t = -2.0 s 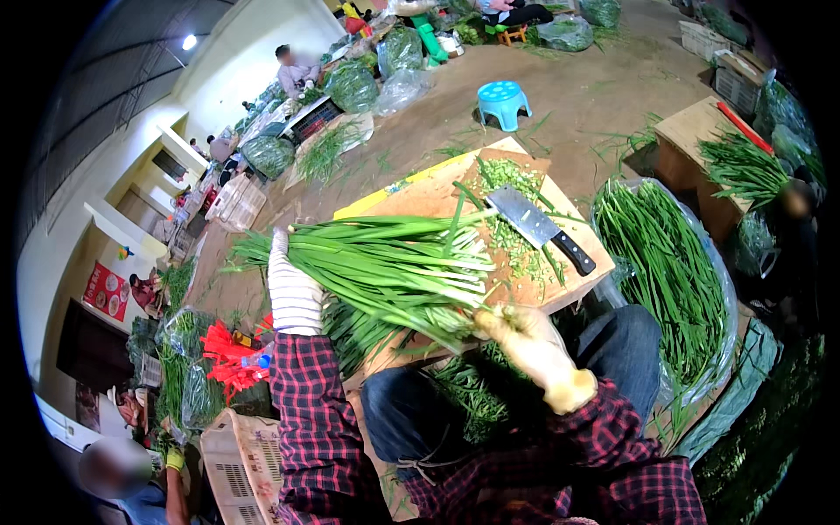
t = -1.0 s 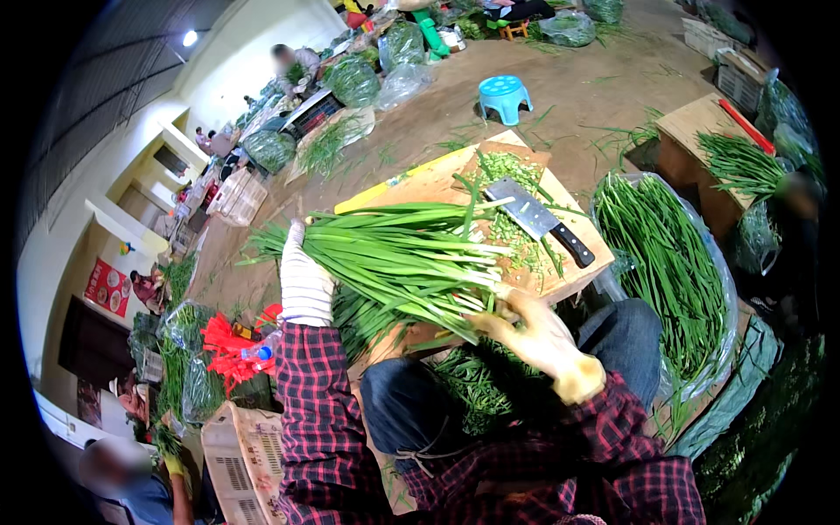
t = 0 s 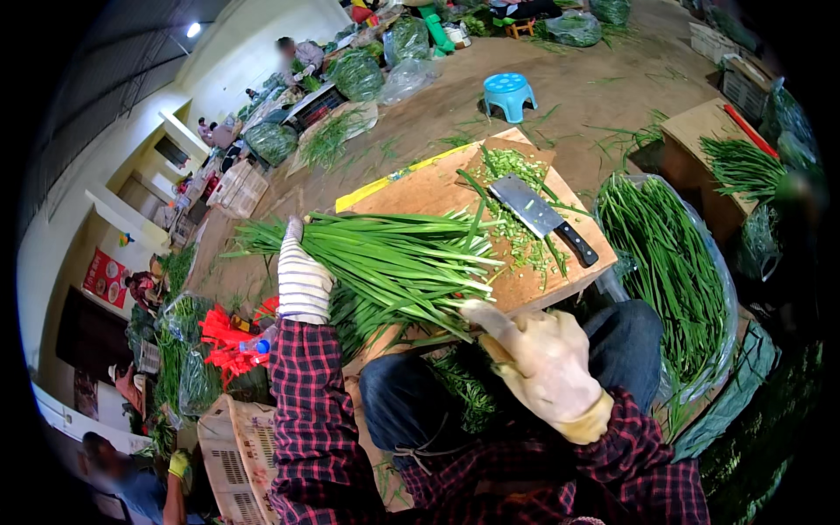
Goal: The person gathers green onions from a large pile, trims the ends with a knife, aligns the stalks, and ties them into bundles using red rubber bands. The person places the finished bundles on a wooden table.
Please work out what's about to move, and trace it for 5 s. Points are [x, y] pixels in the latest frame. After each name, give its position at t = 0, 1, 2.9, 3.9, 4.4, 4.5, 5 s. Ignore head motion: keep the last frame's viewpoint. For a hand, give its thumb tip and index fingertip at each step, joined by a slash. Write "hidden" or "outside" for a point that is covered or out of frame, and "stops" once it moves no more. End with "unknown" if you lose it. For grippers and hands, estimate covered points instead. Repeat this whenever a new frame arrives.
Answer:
bunch of green onions: [374, 256] [367, 265] [362, 294] [345, 345] [355, 359] [355, 348] [367, 352]
left hand: [296, 212]/[314, 211] [283, 213]/[304, 212] [248, 230]/[271, 231] [203, 265]/[220, 279] [203, 276]/[219, 296] [211, 267]/[227, 285] [212, 273]/[233, 291]
right hand: [503, 340]/[487, 302] [532, 327]/[542, 293] [531, 325]/[527, 320] [503, 348]/[501, 352] [462, 334]/[439, 331] [507, 343]/[487, 340] [456, 353]/[440, 341]

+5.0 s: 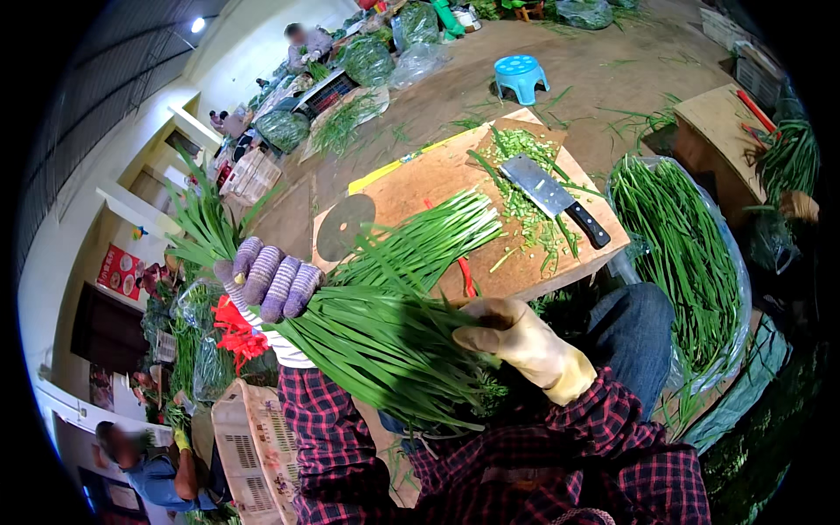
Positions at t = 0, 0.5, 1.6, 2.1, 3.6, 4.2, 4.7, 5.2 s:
bunch of green onions: [367, 335] [350, 358] [414, 191] [401, 201] [369, 200] [400, 190] [391, 192] [386, 224]
left hand: [215, 261]/[235, 278] [198, 291]/[213, 305] [298, 165]/[322, 159] [289, 179]/[311, 168] [260, 205]/[278, 181] [285, 185]/[308, 163] [278, 188]/[302, 165] [280, 211]/[301, 199]
right hand: [456, 335]/[442, 324] [536, 354]/[540, 330] [468, 304]/[451, 314] [510, 305]/[509, 284] [418, 317]/[413, 304] [435, 307]/[437, 282] [424, 316]/[416, 290] [508, 315]/[526, 269]

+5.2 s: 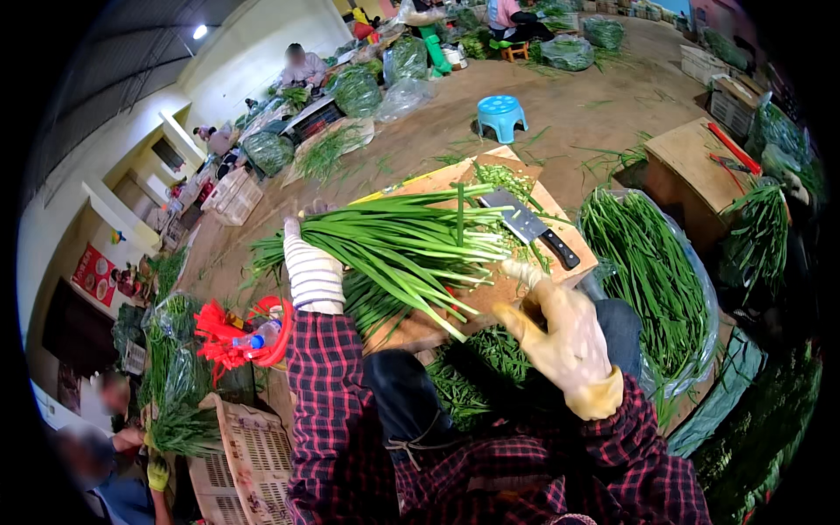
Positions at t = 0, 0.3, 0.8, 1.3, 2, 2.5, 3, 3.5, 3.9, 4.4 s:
bunch of green onions: [381, 239] [390, 244] [372, 277] [366, 301] [337, 286] [418, 416] [439, 426] [551, 350] [448, 279] [414, 239]
left hand: [282, 216]/[304, 207] [300, 196]/[323, 202] [283, 231]/[302, 239] [270, 239]/[289, 247] [266, 264]/[289, 253] [394, 492]/[409, 480] [456, 407]/[447, 373] [476, 439]/[474, 408] [486, 315]/[422, 243] [424, 245]/[423, 195]
right hand: [499, 313]/[514, 274] [445, 270]/[456, 268] [527, 347]/[529, 321] [455, 317]/[453, 302] [450, 425]/[420, 393] [475, 353]/[442, 359] [474, 357]/[447, 358] [592, 281]/[596, 237] [398, 254]/[403, 234] [525, 257]/[526, 249]

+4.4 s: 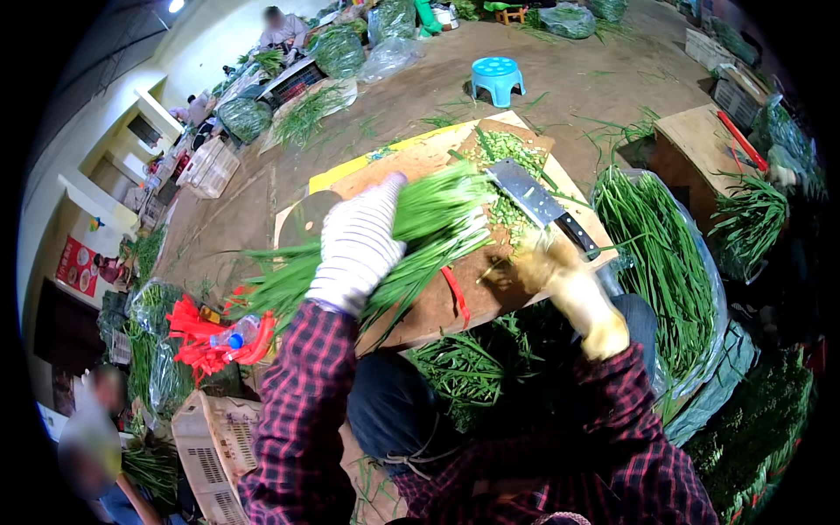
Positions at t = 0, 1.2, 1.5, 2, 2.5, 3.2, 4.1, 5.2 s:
bunch of green onions: [387, 236] [358, 273] [354, 274] [345, 278] [348, 275] [358, 277] [384, 305] [373, 288]
red tie strip: [455, 293] [455, 293] [434, 283] [388, 243] [414, 232] [409, 223] [423, 231] [432, 275]
left hand: [399, 242]/[395, 181] [436, 297]/[401, 218] [418, 288]/[399, 219] [438, 275]/[401, 219] [437, 265]/[400, 213] [433, 261]/[407, 226] [458, 303]/[449, 255] [444, 252]/[452, 244]
right hand: [527, 258]/[523, 245] [479, 252]/[467, 235] [454, 306]/[450, 303] [411, 258]/[419, 250] [419, 215]/[426, 214] [426, 211]/[433, 212] [427, 228]/[439, 225] [437, 255]/[441, 247]

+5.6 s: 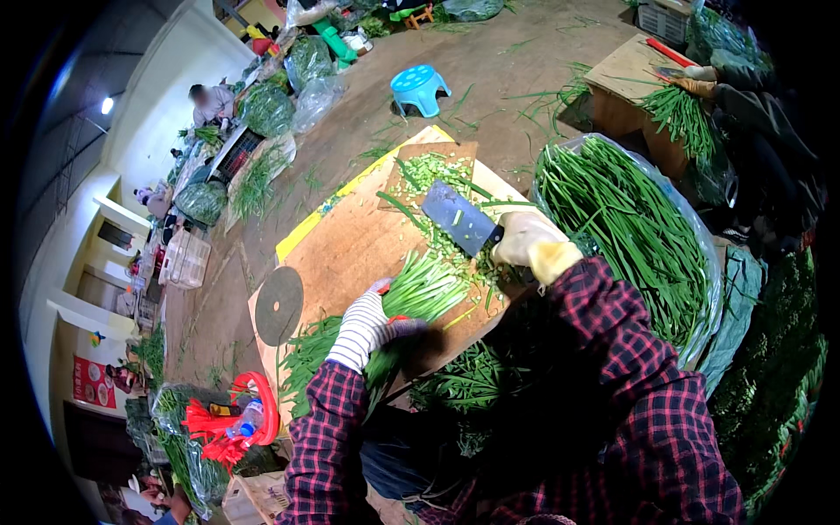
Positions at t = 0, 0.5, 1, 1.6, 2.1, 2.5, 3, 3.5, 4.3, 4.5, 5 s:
bunch of green onions: [367, 328] [372, 323] [354, 335] [346, 359] [349, 353] [353, 350] [361, 351] [358, 351] [349, 361] [352, 354] [344, 341]
cleaver with black handle: [469, 222] [486, 257] [464, 207] [459, 225] stops
red tie strip: [396, 319] [386, 318] [404, 315] [427, 341] [407, 343] [382, 310] [400, 300] [402, 299] [413, 306] [417, 306] [424, 293]
left hand: [417, 313]/[405, 287] [405, 329]/[376, 286] [425, 320]/[385, 279] [423, 333]/[383, 290] [418, 331]/[398, 299] [410, 328]/[398, 294] [393, 306]/[402, 288] [390, 287]/[387, 288] [395, 295]/[389, 295] [395, 292]/[389, 294] [398, 279]/[395, 279]
right hand: [506, 246]/[510, 238] [509, 313]/[512, 296] [492, 255]/[484, 222] [401, 320]/[402, 318] [435, 339]/[413, 317] [396, 343]/[400, 340] [389, 300]/[398, 288] [389, 289]/[403, 284] [388, 284]/[398, 278] [390, 284]/[400, 277] [396, 265]/[405, 261]

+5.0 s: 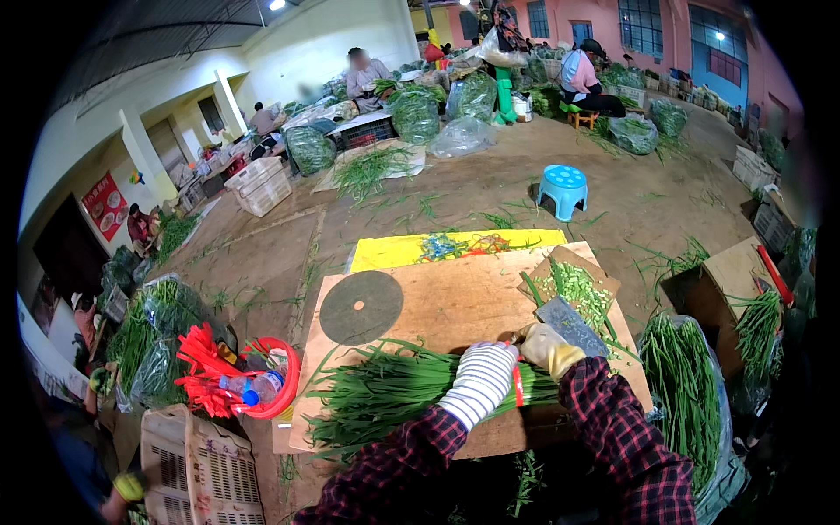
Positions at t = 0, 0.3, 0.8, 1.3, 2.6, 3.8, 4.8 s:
bunch of green onions: [420, 383] [415, 388] [433, 408] [517, 311] [449, 356] [444, 378] [475, 444]
cleaver with black handle: [574, 329] [574, 329] [574, 329] [574, 329] [598, 375] hidden [573, 365]
red tie strip: [517, 383] [518, 408] [510, 390] [499, 364] hidden hidden [474, 489]
left hand: [510, 360]/[504, 358] [519, 384]/[513, 380] [508, 408]/[505, 403] [508, 335]/[499, 316] [510, 406]/[524, 341] [545, 388]/[532, 344] [452, 480]/[481, 468]
right hand: [505, 345]/[510, 344] [511, 357]/[505, 356] [493, 360]/[497, 355] [517, 459]/[518, 456] [597, 427]/[603, 419] [572, 372]/[569, 374] [504, 516]/[481, 500]

